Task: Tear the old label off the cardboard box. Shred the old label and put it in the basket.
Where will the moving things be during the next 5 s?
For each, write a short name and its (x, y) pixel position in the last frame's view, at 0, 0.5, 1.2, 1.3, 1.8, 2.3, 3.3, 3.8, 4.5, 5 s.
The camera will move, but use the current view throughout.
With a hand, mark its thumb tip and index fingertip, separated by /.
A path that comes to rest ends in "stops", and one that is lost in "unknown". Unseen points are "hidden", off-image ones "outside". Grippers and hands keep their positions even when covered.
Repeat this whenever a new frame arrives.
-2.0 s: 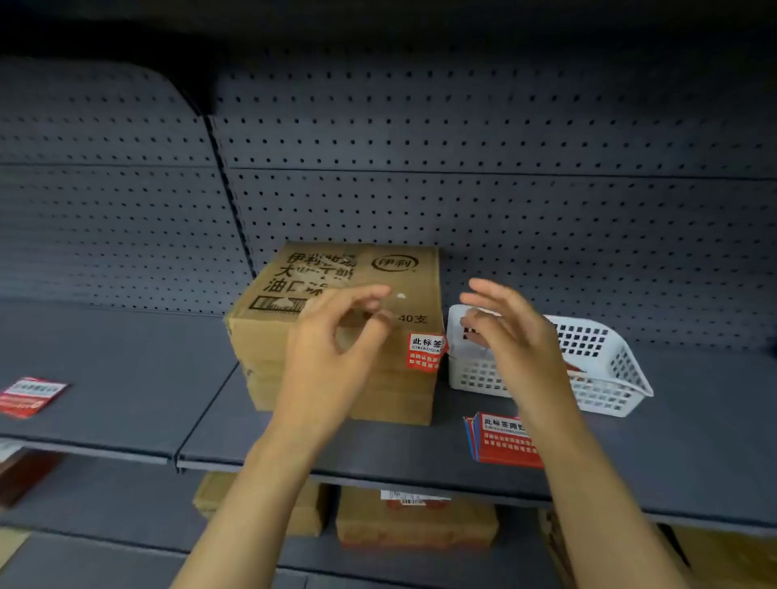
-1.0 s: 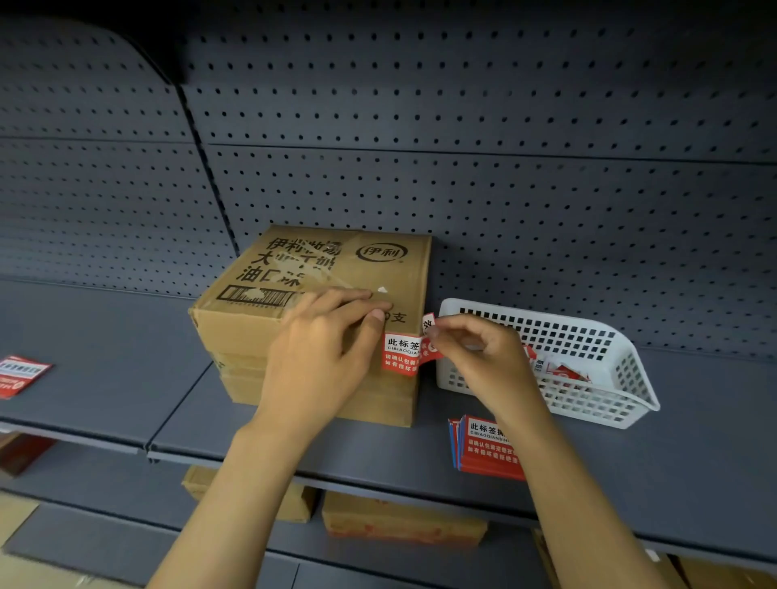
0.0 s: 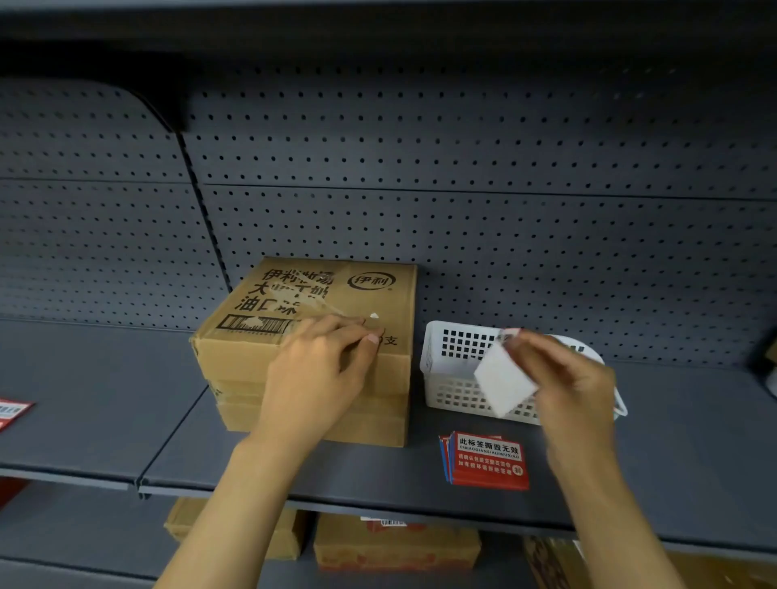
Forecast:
old red and white label: (504, 376) (485, 318) (484, 299) (494, 294) (513, 280) (499, 305) (519, 311) (530, 320) (504, 375) (504, 375)
left hand: (373, 334)/(378, 335) (466, 324)/(435, 265) (451, 310)/(468, 286) (461, 311)/(480, 283) (484, 292)/(507, 275) (487, 294)/(474, 266) (507, 296)/(509, 297) (492, 303)/(486, 282) (465, 288)/(481, 275) (490, 368)/(506, 357)
right hand: (505, 348)/(506, 337) (499, 311)/(502, 300) (519, 289)/(519, 271) (524, 283)/(526, 265) (525, 279)/(525, 261) (500, 306)/(493, 287) (534, 307)/(536, 309) (557, 312)/(541, 308) (520, 304)/(502, 299) (518, 363)/(498, 357)

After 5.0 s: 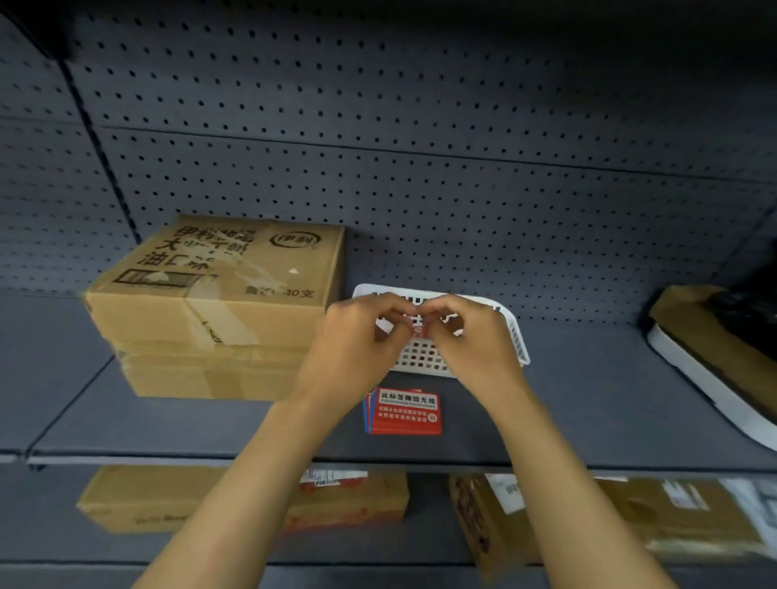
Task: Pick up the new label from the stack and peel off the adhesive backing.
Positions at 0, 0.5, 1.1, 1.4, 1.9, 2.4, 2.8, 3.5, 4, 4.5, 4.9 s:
new red and white label: (408, 412) (404, 408) (410, 401) (415, 401) (417, 367) (432, 344) (419, 304) (407, 287) (387, 257) (445, 271) (501, 267)
left hand: (402, 319)/(417, 309) (389, 401)/(396, 379) (394, 402)/(391, 367) (395, 397)/(395, 363) (388, 373)/(392, 359) (393, 325)/(405, 333) (399, 301)/(415, 302) (405, 287)/(413, 292) (416, 284)/(419, 290) (385, 266)/(392, 282) (376, 252)/(392, 271)
right hand: (431, 317)/(414, 311) (404, 402)/(413, 376) (409, 397)/(419, 372) (414, 399)/(421, 382) (427, 357)/(424, 357) (428, 323)/(417, 322) (417, 300)/(414, 292) (417, 295)/(411, 279) (424, 284)/(418, 275) (471, 273)/(459, 277) (550, 260)/(531, 266)

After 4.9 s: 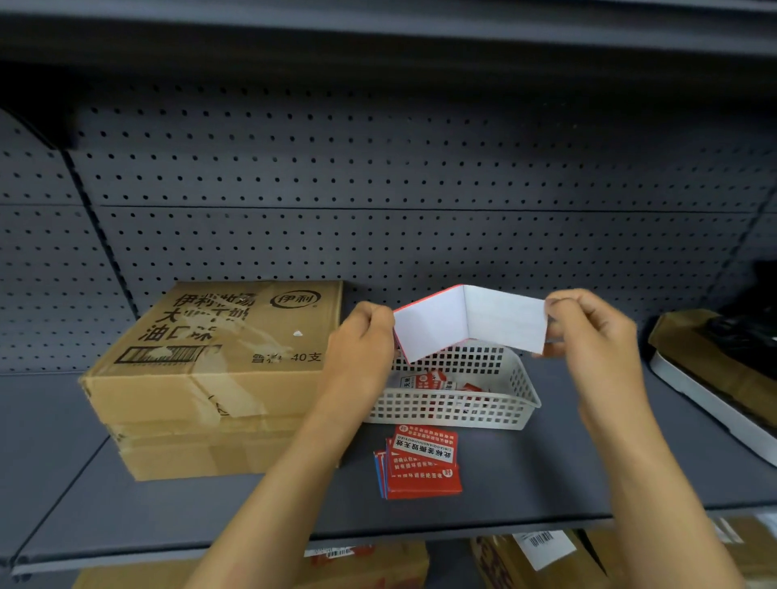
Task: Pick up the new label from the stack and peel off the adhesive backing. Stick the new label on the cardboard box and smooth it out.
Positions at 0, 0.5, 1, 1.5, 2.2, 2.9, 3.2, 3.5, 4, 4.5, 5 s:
new red and white label: (506, 319) (577, 295) (543, 304) (467, 294) (278, 349) (203, 434) (209, 441) (210, 439) (210, 434) (211, 433) (204, 435)
white label backing paper: (431, 323) (430, 345) hidden hidden hidden hidden hidden hidden hidden hidden hidden
left hand: (381, 311)/(398, 329) (414, 323)/(422, 342) (436, 326)/(425, 339) (485, 325)/(471, 285) (229, 343)/(239, 325) (169, 429)/(170, 418) (182, 432)/(166, 414) (184, 432)/(169, 427) (187, 425)/(156, 409) (190, 426)/(159, 419) (182, 427)/(128, 383)
right hand: (552, 308)/(536, 317) (610, 287)/(600, 289) (566, 291)/(558, 294) (482, 292)/(467, 291) (314, 342)/(321, 345) (236, 427)/(246, 432) (238, 436)/(246, 443) (240, 432)/(250, 436) (239, 427)/(251, 430) (234, 427)/(251, 430) (207, 437)/(242, 470)

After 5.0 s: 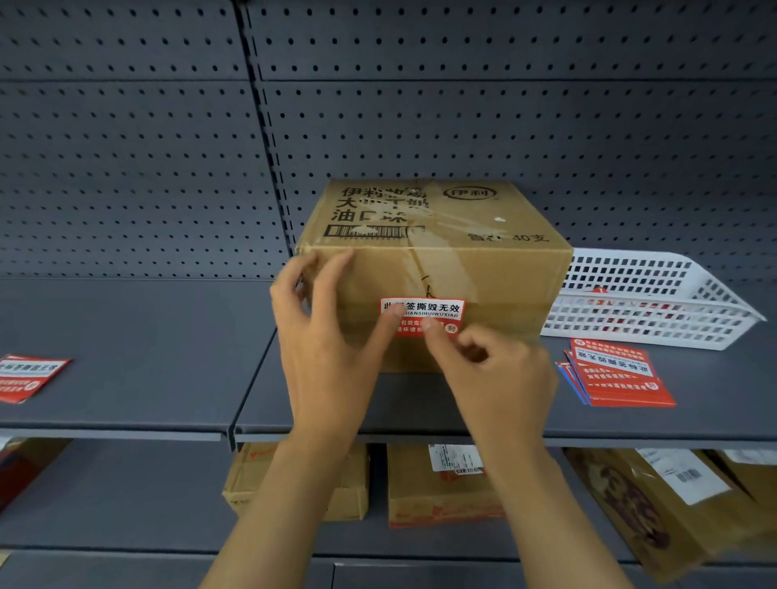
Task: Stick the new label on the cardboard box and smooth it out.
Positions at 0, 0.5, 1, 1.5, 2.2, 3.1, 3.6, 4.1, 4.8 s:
left hand: (397, 308)/(345, 256) (390, 303)/(339, 247) (382, 307)/(341, 250) (394, 308)/(341, 248) (386, 316)/(339, 250) (386, 332)/(334, 249) (406, 336)/(336, 246) (386, 336)/(333, 251) (391, 307)/(341, 248)
right hand: (429, 318)/(450, 360) (407, 297)/(435, 347) (447, 295)/(469, 350) (415, 306)/(442, 353) (451, 307)/(476, 357) (444, 320)/(473, 367) (404, 333)/(437, 367) (453, 328)/(487, 375) (440, 302)/(465, 345)

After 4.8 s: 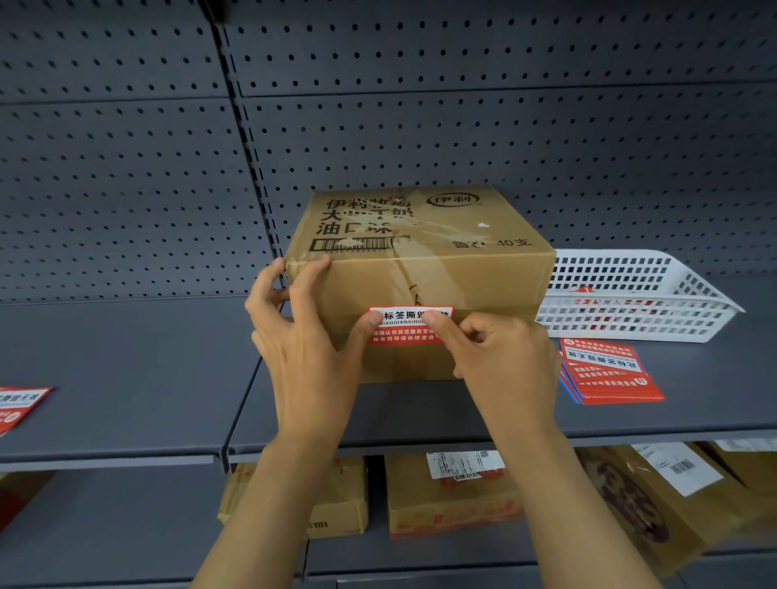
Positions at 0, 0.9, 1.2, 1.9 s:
left hand: (382, 317)/(328, 261) (393, 340)/(327, 261) (376, 341)/(324, 261) (375, 347)/(323, 263)
right hand: (430, 310)/(457, 351) (422, 318)/(462, 359) (442, 330)/(481, 371) (454, 337)/(487, 375)

